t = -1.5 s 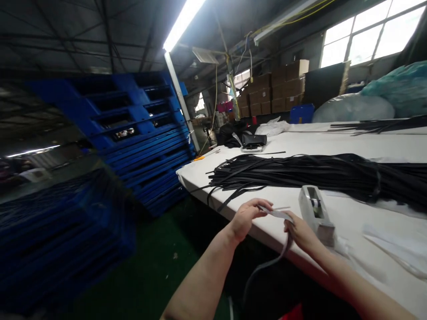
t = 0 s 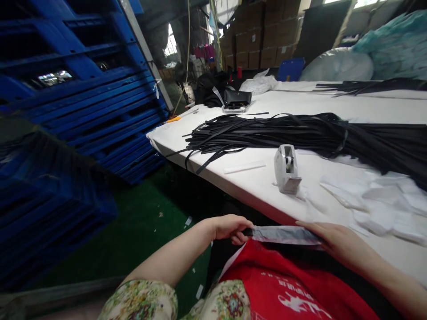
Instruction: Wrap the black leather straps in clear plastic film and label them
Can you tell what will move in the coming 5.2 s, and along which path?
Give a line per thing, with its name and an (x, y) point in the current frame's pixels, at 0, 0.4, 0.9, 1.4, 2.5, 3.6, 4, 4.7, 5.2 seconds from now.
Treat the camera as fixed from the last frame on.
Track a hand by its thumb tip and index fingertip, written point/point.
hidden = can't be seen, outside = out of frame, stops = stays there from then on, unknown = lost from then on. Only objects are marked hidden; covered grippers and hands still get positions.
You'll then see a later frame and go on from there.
black strap wrapped in clear film: (284, 235) (290, 239) (288, 204) (306, 198) (313, 213) (305, 208) (303, 207) (283, 185) (298, 210)
left hand: (257, 226)/(254, 239) (269, 250)/(262, 262) (281, 176)/(285, 182) (298, 172)/(303, 178) (290, 208)/(286, 222) unknown

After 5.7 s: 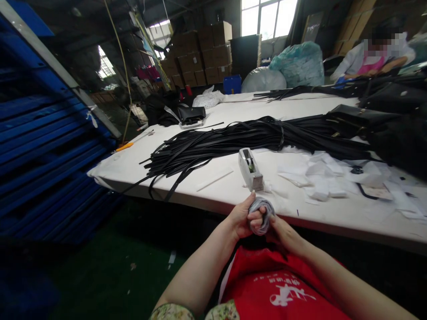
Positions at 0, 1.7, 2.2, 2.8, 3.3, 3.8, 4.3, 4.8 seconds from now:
black strap wrapped in clear film: (260, 216) (284, 250) (288, 253) (293, 257) (289, 257) (287, 257) (293, 263) (298, 266)
small white label strip: hidden (398, 180) (400, 183) (370, 191) (301, 237) (293, 238) (295, 241) (295, 240)
right hand: (269, 214)/(259, 224) (288, 265)/(282, 258) (390, 191)/(383, 195) (407, 189)/(401, 192) (323, 254)/(302, 233) (302, 264)/(288, 264) (292, 241)/(294, 246) (288, 238)/(288, 250)

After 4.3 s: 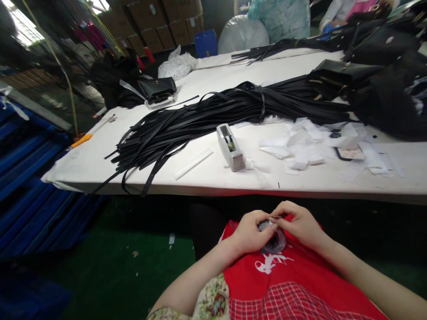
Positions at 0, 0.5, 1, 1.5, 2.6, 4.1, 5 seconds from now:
black strap wrapped in clear film: (272, 237) (277, 241) (280, 242) (270, 239) (271, 242) (239, 205) (238, 198)
small white label strip: (272, 222) (272, 222) (270, 221) (266, 221) (263, 234) (230, 204) (231, 200)
left hand: (275, 226)/(278, 225) (274, 227)/(280, 231) (276, 237)/(284, 236) (267, 220)/(268, 228) (277, 242)/(277, 241) (236, 202)/(238, 196) (236, 199)/(238, 193)
right hand: (272, 217)/(274, 221) (268, 215)/(268, 225) (269, 224)/(272, 226) (270, 213)/(269, 217) (267, 227)/(268, 233) (237, 162)/(241, 169) (236, 203)/(244, 210)

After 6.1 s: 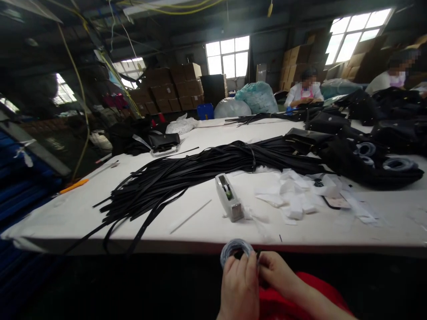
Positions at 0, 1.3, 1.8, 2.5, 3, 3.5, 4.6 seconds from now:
black strap wrapped in clear film: (237, 255) (404, 162) stops
clear plastic film sleeve: hidden hidden (273, 199) (273, 199) (278, 203) (278, 200) (301, 202)
right hand: (249, 268)/(255, 275) (353, 160)/(349, 169) (301, 201)/(300, 205) (291, 196)/(289, 198) (308, 219)/(305, 221) (313, 228)/(309, 230) (342, 190)/(329, 185)

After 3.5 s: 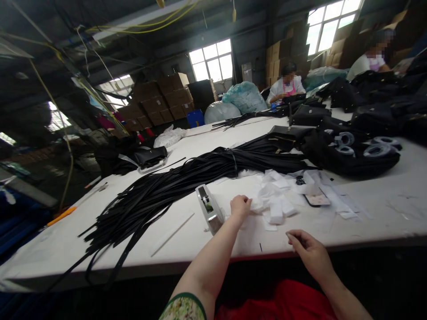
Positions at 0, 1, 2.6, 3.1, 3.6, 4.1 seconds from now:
clear plastic film sleeve: (259, 206) (272, 210) outside (223, 304) (213, 286) (210, 294)
left hand: (250, 200)/(250, 203) (248, 221)/(241, 210) outside (220, 278)/(222, 280) (210, 276)/(209, 285) (210, 277)/(206, 287)
right hand: (288, 235)/(287, 236) (311, 192)/(299, 188) (206, 283)/(203, 293) outside (208, 307)/(205, 303) (211, 299)/(211, 309)

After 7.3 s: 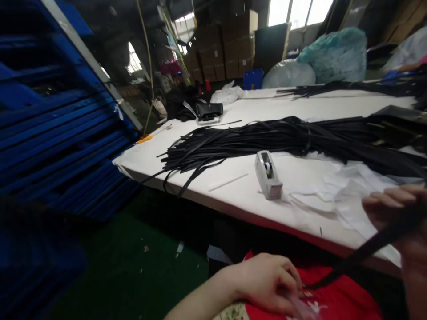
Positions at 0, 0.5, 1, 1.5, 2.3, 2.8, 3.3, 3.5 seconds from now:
clear plastic film sleeve: (302, 308) (290, 282) (266, 257) (259, 253) (267, 242) (264, 242) (261, 242) (263, 236)
black leather strap: hidden (364, 215) (346, 224) (336, 231) (332, 213) (342, 204) (354, 206) (316, 206)
left hand: outside/(293, 310) (305, 299)/(295, 293) (277, 271)/(268, 265) (268, 267)/(257, 264) (272, 235)/(270, 249) unknown

